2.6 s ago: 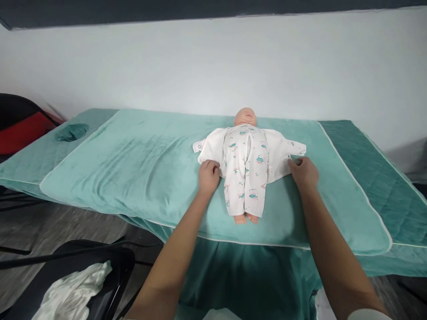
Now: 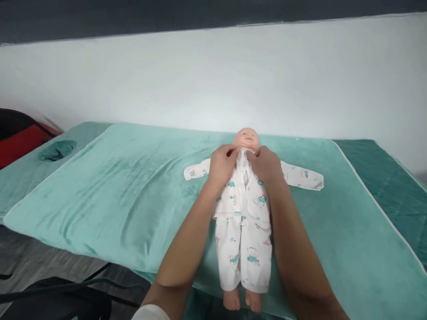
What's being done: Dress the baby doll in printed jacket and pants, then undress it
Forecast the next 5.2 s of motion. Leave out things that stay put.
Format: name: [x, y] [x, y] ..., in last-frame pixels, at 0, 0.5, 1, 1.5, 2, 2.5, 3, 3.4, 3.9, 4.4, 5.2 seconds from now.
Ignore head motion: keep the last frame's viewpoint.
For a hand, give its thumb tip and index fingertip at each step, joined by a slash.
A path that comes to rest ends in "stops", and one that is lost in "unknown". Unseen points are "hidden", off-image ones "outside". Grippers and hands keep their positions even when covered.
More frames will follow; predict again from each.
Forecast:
left hand: [238, 151]/[240, 153] [246, 152]/[248, 153] [249, 145]/[250, 147] [250, 148]/[251, 150] [251, 147]/[251, 148] [246, 154]/[250, 148] [247, 153]/[251, 151] [249, 151]/[251, 154] [248, 151]/[249, 153] [247, 152]/[248, 153] [244, 150]/[250, 151]
right hand: [249, 153]/[255, 158] [254, 154]/[254, 159] [254, 149]/[252, 151] [253, 150]/[251, 152] [250, 154]/[248, 152] [250, 156]/[249, 152] [255, 148]/[254, 156] [254, 147]/[254, 157] [255, 146]/[253, 156] [254, 148]/[253, 159] [259, 140]/[255, 154]

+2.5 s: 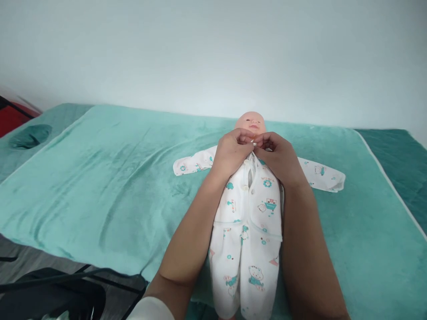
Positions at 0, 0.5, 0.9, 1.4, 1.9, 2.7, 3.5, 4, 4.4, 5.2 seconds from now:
left hand: [250, 147]/[256, 139] [252, 146]/[257, 144] [255, 143]/[256, 147] [254, 143]/[253, 146] [251, 144]/[253, 145] [248, 142]/[256, 143] [245, 153]/[250, 154] [249, 166]/[244, 168] [253, 167]/[246, 169] [254, 165]/[252, 168]
right hand: [255, 149]/[254, 144] [262, 139]/[261, 150] [261, 138]/[260, 151] [262, 137]/[259, 149] [262, 139]/[259, 154] [269, 129]/[262, 148] [251, 173]/[266, 181] [260, 166]/[268, 176] [258, 166]/[263, 176] [260, 162]/[262, 174]

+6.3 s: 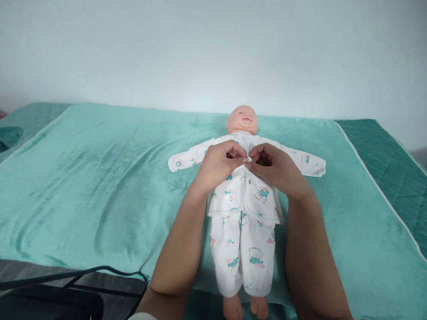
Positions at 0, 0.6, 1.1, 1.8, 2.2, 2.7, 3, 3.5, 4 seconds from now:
left hand: [248, 160]/[244, 160] [247, 161]/[246, 158] [243, 164]/[241, 156] [241, 150]/[249, 150] [237, 149]/[251, 145] [239, 149]/[252, 136] [239, 149]/[252, 139] [236, 150]/[247, 152] [241, 160]/[245, 162]
right hand: [247, 165]/[250, 159] [248, 167]/[249, 159] [246, 167]/[246, 158] [256, 150]/[255, 151] [255, 150]/[252, 151] [257, 146]/[253, 137] [253, 149]/[249, 138] [255, 151]/[256, 156] [252, 184]/[258, 191]

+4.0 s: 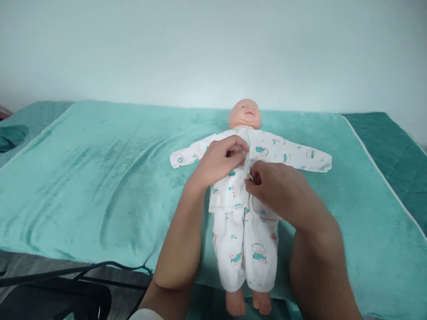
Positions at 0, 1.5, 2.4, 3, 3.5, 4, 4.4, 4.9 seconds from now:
left hand: [243, 154]/[247, 157] [252, 178]/[249, 175] [247, 178]/[248, 173] [250, 174]/[246, 171] [245, 178]/[247, 173] [253, 176]/[250, 176] [216, 138]/[219, 135] [192, 168]/[192, 148]
right hand: [254, 179]/[261, 186] [251, 171]/[259, 178] [251, 167]/[262, 174] [251, 179]/[258, 175] [251, 181]/[254, 177] [255, 170]/[258, 171] [276, 137]/[274, 130] [285, 155]/[286, 142]

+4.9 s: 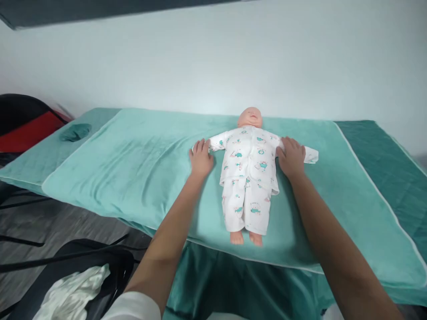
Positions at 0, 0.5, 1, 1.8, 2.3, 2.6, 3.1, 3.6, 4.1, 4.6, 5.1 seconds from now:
left hand: [208, 156]/[209, 141] [196, 152]/[195, 141] [189, 151]/[186, 137] [208, 153]/[206, 138] [205, 153]/[203, 139] [201, 154]/[200, 140] [204, 159]/[197, 146] [203, 162]/[198, 151] stops
right hand: [280, 148]/[281, 140] [301, 157]/[304, 149] [302, 157]/[305, 148] [301, 156]/[306, 148] [301, 157]/[305, 149] [301, 157]/[305, 150] [273, 181]/[272, 170] [243, 227]/[244, 223] [242, 240]/[242, 245] [264, 236]/[258, 225] [264, 239]/[271, 243]

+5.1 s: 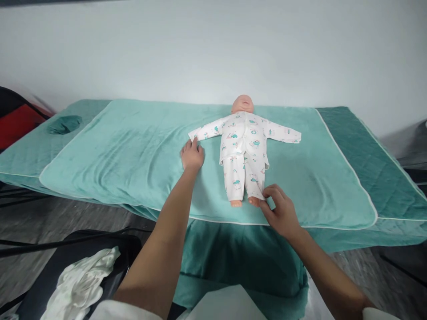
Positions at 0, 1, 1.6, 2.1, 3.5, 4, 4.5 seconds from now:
left hand: [199, 147]/[196, 138] [199, 147]/[196, 138] [198, 148]/[196, 140] [196, 148]/[194, 141] [230, 140]/[227, 133] [230, 135]/[227, 128] [226, 136]/[225, 132]
right hand: [258, 198]/[264, 200] [255, 203]/[252, 197] [263, 141]/[265, 135] [267, 141]/[269, 140] unknown

